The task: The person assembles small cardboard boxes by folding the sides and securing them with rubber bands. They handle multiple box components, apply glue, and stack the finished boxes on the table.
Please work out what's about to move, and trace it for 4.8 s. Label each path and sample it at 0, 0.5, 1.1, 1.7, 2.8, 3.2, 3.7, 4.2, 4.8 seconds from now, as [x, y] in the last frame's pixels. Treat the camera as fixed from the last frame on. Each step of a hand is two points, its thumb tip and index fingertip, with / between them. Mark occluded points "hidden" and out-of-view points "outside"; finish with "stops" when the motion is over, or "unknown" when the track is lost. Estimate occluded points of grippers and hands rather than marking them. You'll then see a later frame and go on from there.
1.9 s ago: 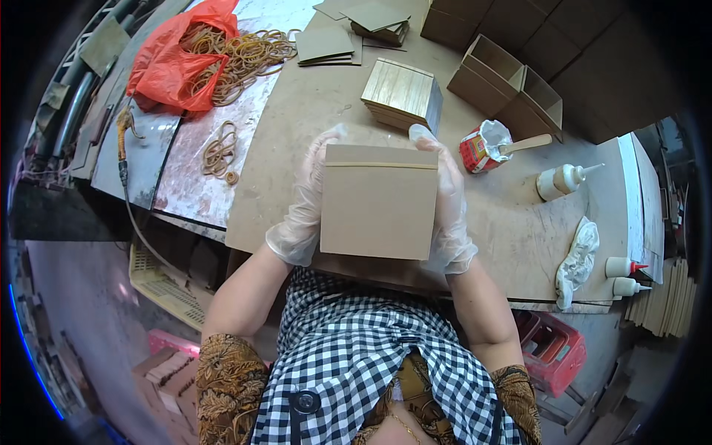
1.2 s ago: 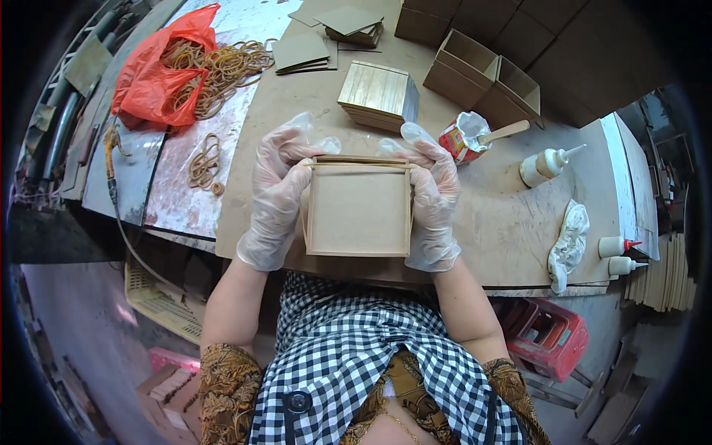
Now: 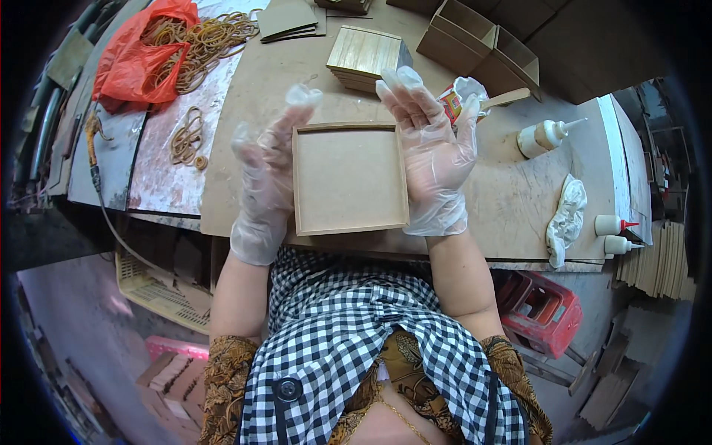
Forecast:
small open brown box: [349, 179] [341, 186] [353, 171] [352, 146] [370, 154] [372, 155] [377, 156] [382, 157] [370, 165]
left hand: [241, 134]/[302, 110] [323, 161]/[321, 113] [285, 148]/[309, 121] [277, 93]/[282, 69] [256, 142]/[295, 105] [331, 109]/[340, 72] [330, 102]/[340, 67] [321, 127]/[330, 99] [300, 123]/[328, 108]
right hand: [475, 105]/[414, 84] [352, 171]/[370, 103] [428, 137]/[395, 108] [405, 113]/[401, 90] [433, 84]/[383, 83] [422, 136]/[425, 90] [460, 118]/[427, 80] [457, 136]/[433, 118] [448, 133]/[410, 107]

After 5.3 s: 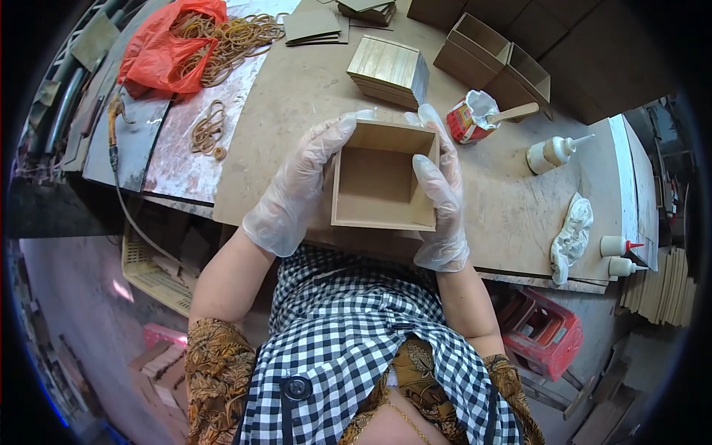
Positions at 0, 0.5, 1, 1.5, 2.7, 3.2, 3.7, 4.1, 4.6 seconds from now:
small open brown box: [385, 177] [384, 170] [383, 170] [382, 168] [376, 174] [378, 174] [383, 161] [385, 169] [379, 172]
left hand: [347, 118]/[374, 120] [356, 120]/[368, 116] [352, 118]/[355, 101] [272, 159]/[303, 115] [352, 171]/[321, 108] [350, 170]/[325, 109] [316, 223]/[304, 112] [352, 245]/[381, 175] [363, 233]/[382, 173]
right hand: [423, 160]/[428, 117] [422, 152]/[423, 113] [422, 150]/[421, 117] [423, 166]/[439, 114] [422, 184]/[418, 126] [421, 179]/[418, 127] [466, 157]/[454, 104] [396, 245]/[432, 108] [390, 230]/[385, 132]

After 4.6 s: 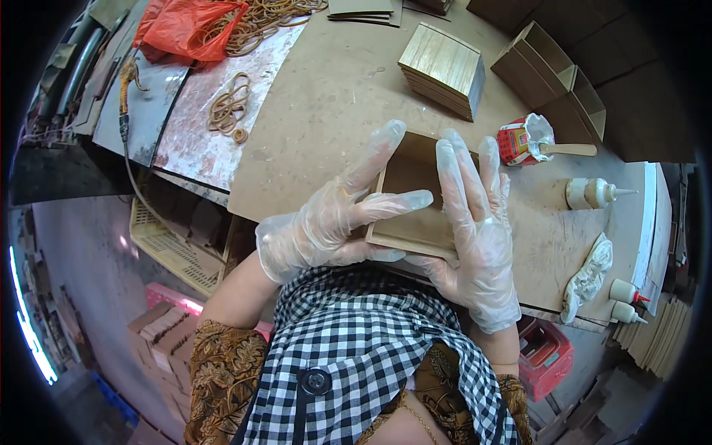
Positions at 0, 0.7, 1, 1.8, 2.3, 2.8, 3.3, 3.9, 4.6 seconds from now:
left hand: [392, 256]/[428, 201] [383, 181]/[376, 111] [402, 176]/[395, 100] [391, 214]/[393, 128] [391, 214]/[390, 125] [386, 274]/[372, 106] [371, 258]/[371, 114] [359, 274]/[369, 114] [369, 274]/[386, 118]
right hand: [420, 254]/[441, 153] [479, 198]/[508, 134] [450, 195]/[484, 130] [460, 212]/[494, 132] [462, 212]/[491, 141] [474, 292]/[507, 144] [435, 278]/[500, 145] [436, 267]/[489, 144] [440, 268]/[491, 151]

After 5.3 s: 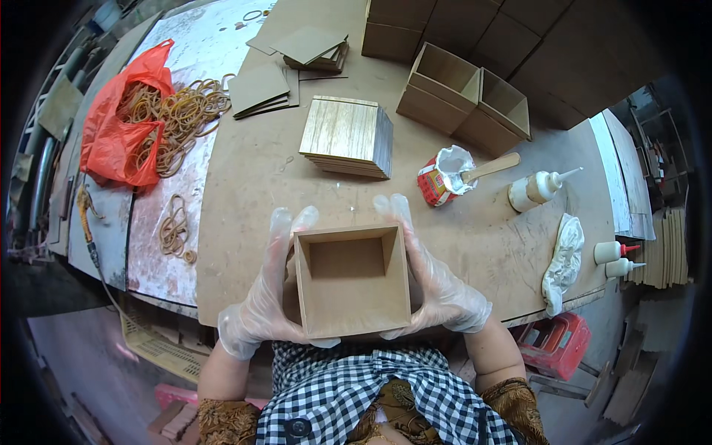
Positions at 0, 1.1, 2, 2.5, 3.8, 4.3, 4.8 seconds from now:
left hand: [332, 348]/[286, 214] [331, 347]/[304, 222] [331, 344]/[301, 216] [334, 340]/[300, 214] [244, 148]/[226, 101] [206, 97]/[199, 84] [179, 102]/[178, 101]
right hand: [387, 337]/[401, 215] [394, 336]/[396, 201] [388, 332]/[390, 214] [386, 332]/[386, 211] [438, 352]/[437, 207] [459, 304]/[438, 224] [449, 301]/[434, 225]

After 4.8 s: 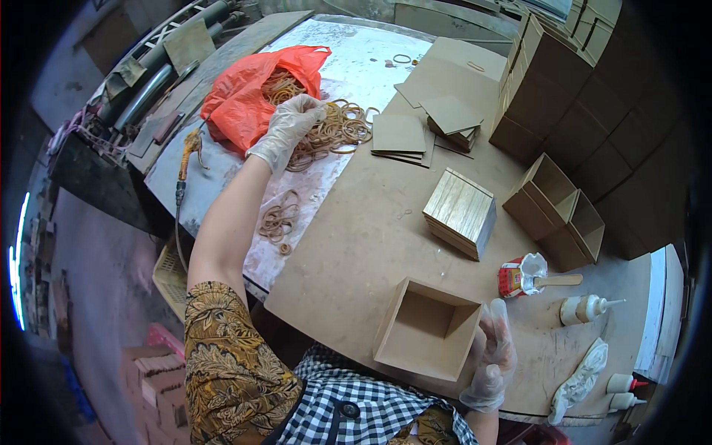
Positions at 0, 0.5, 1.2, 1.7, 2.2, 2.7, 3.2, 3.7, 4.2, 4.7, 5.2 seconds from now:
yellow rubber band: [324, 115] [324, 135] [363, 183] [448, 268] [413, 370] [416, 347] [420, 344] [438, 289] [443, 273] [443, 275] [390, 302]
tan rubber band: hidden [315, 150] [333, 202] stops
left hand: [323, 110]/[320, 109] [330, 131]/[332, 129] [354, 186]/[371, 157] [422, 279]/[456, 194] [338, 338]/[330, 277] [351, 316]/[366, 249] [365, 318]/[402, 253] [387, 275]/[401, 233] [396, 262]/[408, 261] [397, 286]/[410, 263] [401, 293]/[384, 231]
right hand: [489, 373]/[499, 311] [501, 371]/[514, 313] [498, 372]/[529, 314] [468, 262]/[487, 249] [486, 364]/[517, 328] [475, 354]/[510, 306] [465, 355]/[489, 289] [475, 303]/[476, 284] [482, 287]/[476, 283] [473, 305]/[474, 282] [493, 296]/[481, 267]

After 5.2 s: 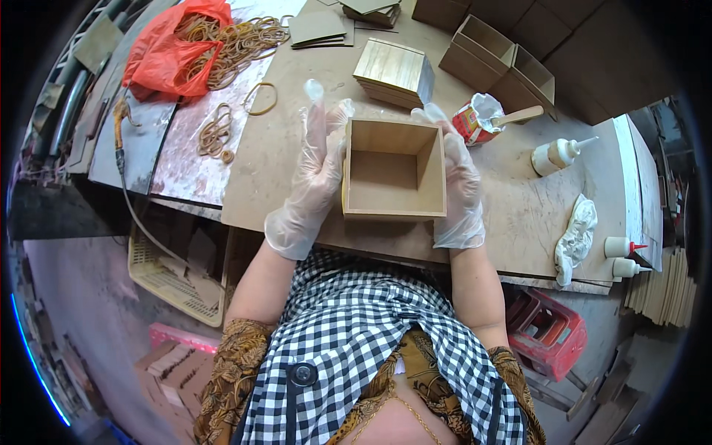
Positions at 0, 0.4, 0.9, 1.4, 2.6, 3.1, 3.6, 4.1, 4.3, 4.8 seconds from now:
small open brown box: [394, 169] [377, 166] [375, 168] [373, 171] [396, 172] [398, 177] [398, 174] [397, 175] [399, 183] [395, 173]
yellow rubber band: [345, 167] hidden hidden hidden [349, 145] [348, 158] [348, 155] [346, 165] [345, 170] [343, 160]
left hand: [353, 149]/[318, 99] [305, 146]/[316, 115] [335, 148]/[331, 118] [337, 152]/[330, 122] [343, 131]/[367, 118] [344, 143]/[362, 127] [336, 133]/[352, 120] [347, 151]/[350, 123] [343, 157]/[353, 135] [337, 144]/[340, 124]
right hand: [452, 135]/[431, 113] [484, 137]/[451, 113] [416, 154]/[403, 112] [412, 162]/[406, 120] [455, 148]/[407, 137] [454, 155]/[406, 146] [456, 148]/[411, 139] [457, 153]/[419, 142] [447, 165]/[413, 151] [445, 158]/[436, 138]

